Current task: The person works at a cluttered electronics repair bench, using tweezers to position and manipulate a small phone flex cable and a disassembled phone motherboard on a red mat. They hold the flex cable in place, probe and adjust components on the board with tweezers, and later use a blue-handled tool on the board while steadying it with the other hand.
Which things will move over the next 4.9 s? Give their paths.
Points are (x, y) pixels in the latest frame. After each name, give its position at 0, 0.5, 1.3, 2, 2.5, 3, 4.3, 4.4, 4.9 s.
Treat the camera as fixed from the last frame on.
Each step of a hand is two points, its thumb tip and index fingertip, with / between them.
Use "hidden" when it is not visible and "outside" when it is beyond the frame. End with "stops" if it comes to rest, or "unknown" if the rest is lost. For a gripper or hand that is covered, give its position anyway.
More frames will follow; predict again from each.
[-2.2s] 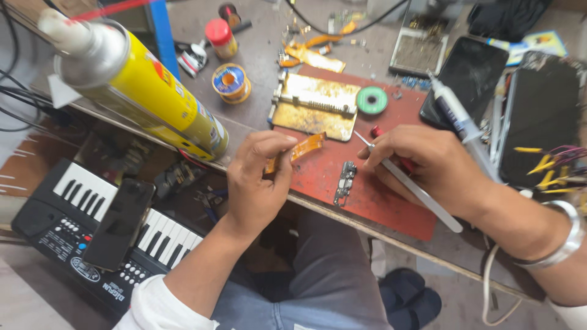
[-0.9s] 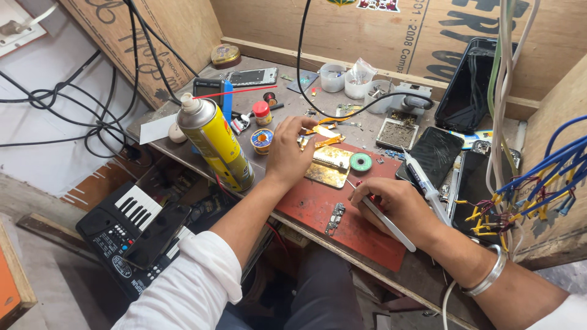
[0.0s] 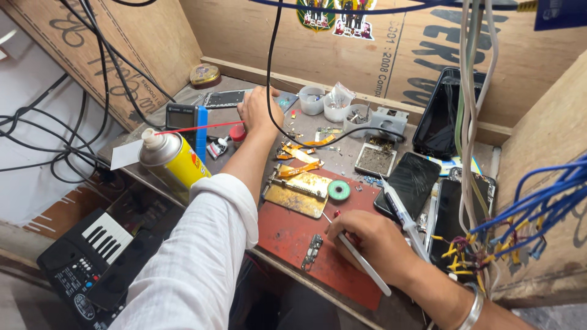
metal tweezers: (358, 256) (354, 277) (353, 280) (364, 243) (379, 238) (392, 263) (419, 308) (416, 309) (417, 301)
small green circuit board: hidden hidden hidden (302, 162) (300, 216) (315, 237) (331, 269) stops
left hand: (276, 92)/(281, 84) (260, 83)/(268, 86) (262, 84)/(263, 84) (303, 151)/(304, 136) (297, 218)/(301, 201) (310, 233)/(314, 212) (333, 282)/(331, 253) stops
right hand: (334, 242)/(335, 234) (333, 260)/(329, 254) (333, 265)/(328, 259) (340, 233)/(339, 225) (353, 229)/(351, 222) (362, 248)/(358, 243) (389, 307)/(375, 286) (389, 308)/(374, 285) (391, 298)/(377, 278)

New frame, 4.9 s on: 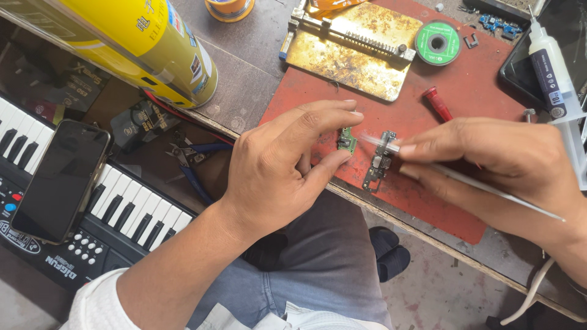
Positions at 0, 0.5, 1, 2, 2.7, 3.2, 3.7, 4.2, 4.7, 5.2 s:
metal tweezers: (463, 179) (452, 180) (453, 179) (448, 175) (449, 173) (458, 165) (486, 164) (492, 162) (539, 169) (538, 175)
left hand: (346, 156)/(353, 115) (346, 154)/(356, 115) (344, 154)/(355, 116) (342, 150)/(353, 120) (341, 152)/(351, 119) (345, 157)/(352, 108) (342, 157)/(349, 105) (346, 148)/(334, 100) (319, 135)/(328, 98) (331, 141)/(333, 103)
right hand: (421, 173)/(409, 151) (415, 180)/(403, 152) (413, 176)/(404, 152) (408, 176)/(397, 151) (408, 170)/(400, 147) (416, 150)/(419, 132) (427, 138)/(434, 131) (432, 137)/(451, 128) (481, 128)/(466, 106) (491, 120)/(456, 113)

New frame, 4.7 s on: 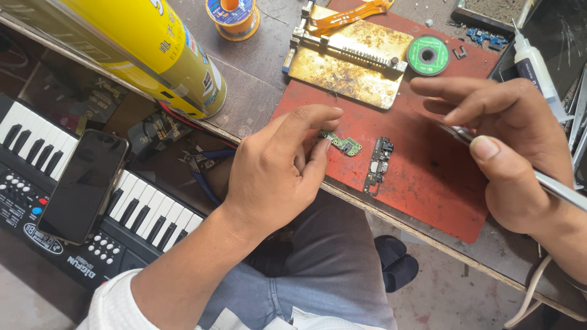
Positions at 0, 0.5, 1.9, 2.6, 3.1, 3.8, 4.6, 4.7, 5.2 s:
metal tweezers: (537, 176) (536, 182) (478, 183) (486, 171) (484, 176) (486, 179) stops
small green circuit board: (341, 143) (351, 142) (336, 131) (361, 169) (364, 161) (362, 156) (360, 139) (361, 139) (365, 144)
left hand: (324, 145)/(331, 111) (336, 151)/(337, 115) (333, 160)/(334, 104) (359, 185)/(380, 132) (353, 181)/(381, 124) (355, 171)/(351, 120) (350, 157)/(360, 129) (351, 156)/(359, 126) (356, 156)/(359, 124)
right hand: (478, 137)/(464, 117) (488, 129)/(456, 123) (420, 170)/(426, 146) (429, 155)/(436, 135) (425, 162)/(433, 142) (427, 162)/(431, 143) (423, 162)/(431, 141) stops

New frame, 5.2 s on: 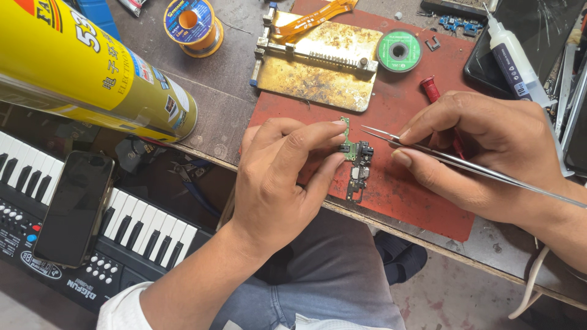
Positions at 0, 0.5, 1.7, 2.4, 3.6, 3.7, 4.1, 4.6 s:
metal tweezers: (475, 167) (475, 170) (468, 176) (469, 143) (480, 68) (492, 60) (518, 83) (495, 106)
small green circuit board: (347, 142) (347, 141) (348, 141) (358, 135) (424, 41) (430, 37) (452, 45) (439, 83)
black phone circuit board: (360, 172) (360, 172) (360, 172) (360, 172) (463, 49) (467, 45) (488, 47) (464, 65)
left hand: (340, 155)/(337, 124) (340, 154)/(338, 125) (345, 157)/(346, 126) (353, 143)/(366, 109) (423, 33)/(443, 3) (431, 28)/outside (441, 42)/(438, 45) (424, 87)/(408, 102)
right hand: (408, 157)/(415, 136) (407, 158)/(412, 138) (401, 171)/(399, 156) (415, 130)/(422, 116) (427, 45)/(461, 25) (432, 33)/(472, 10) (457, 43)/(503, 20) (446, 75)/(487, 64)

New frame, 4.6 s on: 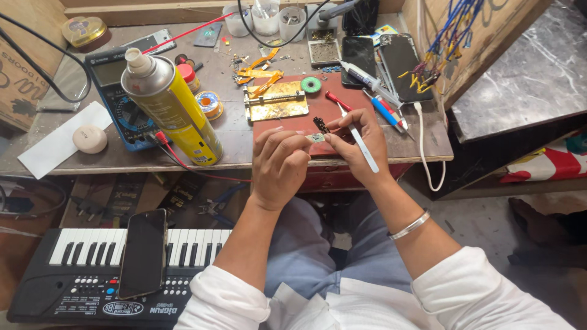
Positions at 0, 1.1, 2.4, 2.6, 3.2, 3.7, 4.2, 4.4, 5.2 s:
metal tweezers: (359, 139) (324, 106) (360, 178) (360, 179) (359, 178) (358, 178) (358, 177) (358, 177) (362, 173)
small green circuit board: (315, 138) (313, 146) (314, 172) (314, 172) (314, 171) (314, 171) (314, 170) stops
black phone circuit board: (321, 126) (289, 103) (293, 119) stops
left hand: (310, 143)/(302, 154) (307, 155)/(290, 145) (309, 176)/(299, 164) (307, 175)/(299, 166) (306, 175)/(301, 167) (307, 174)/(300, 167) (307, 175)/(302, 168) (307, 175)/(301, 168) (303, 173)/(296, 161)
right hand: (324, 133)/(341, 120) (296, 103)/(304, 93) (332, 176)/(341, 166) (331, 178)/(340, 167) (331, 178)/(339, 165) (330, 177)/(339, 165) (329, 176)/(337, 163) (329, 176)/(337, 163) (331, 171)/(342, 159)

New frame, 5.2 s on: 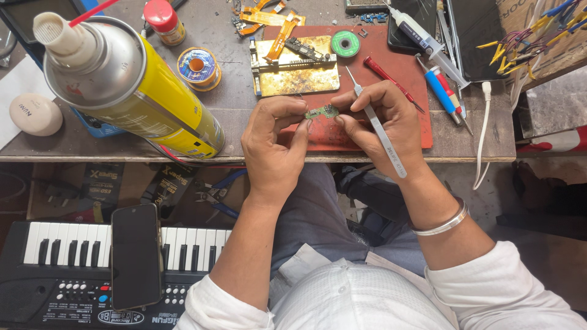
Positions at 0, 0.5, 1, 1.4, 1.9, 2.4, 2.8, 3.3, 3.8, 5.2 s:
metal tweezers: (377, 124) (377, 124) (378, 124) (376, 127) (382, 123) (403, 105) (441, 86) (384, 51) (387, 62) (387, 62)
small green circuit board: (322, 112) (322, 112) (326, 114) (325, 118) (327, 112) (324, 108) (326, 100) (328, 96) (327, 94) (327, 120)
blue-handled tool: (441, 93) (441, 93) (441, 93) (441, 93) (441, 93) (441, 93) (441, 93) (441, 93) (435, 66) (380, 120)
left hand: (309, 122)/(302, 106) (309, 123)/(304, 111) (317, 129)/(311, 116) (316, 125)/(304, 111) (316, 123)/(306, 101) (315, 119)/(312, 108) (320, 114)/(314, 109) (319, 107)/(317, 100) (318, 104)/(317, 97) (321, 126)/(311, 120)
right hand: (342, 120)/(358, 106) (342, 119)/(358, 105) (342, 117)/(358, 105) (342, 116)/(357, 109) (346, 111)/(361, 104) (383, 87)/(381, 72) (457, 61)/(430, 88) (403, 64)/(412, 50) (432, 79)/(435, 63) (348, 116)/(351, 110)

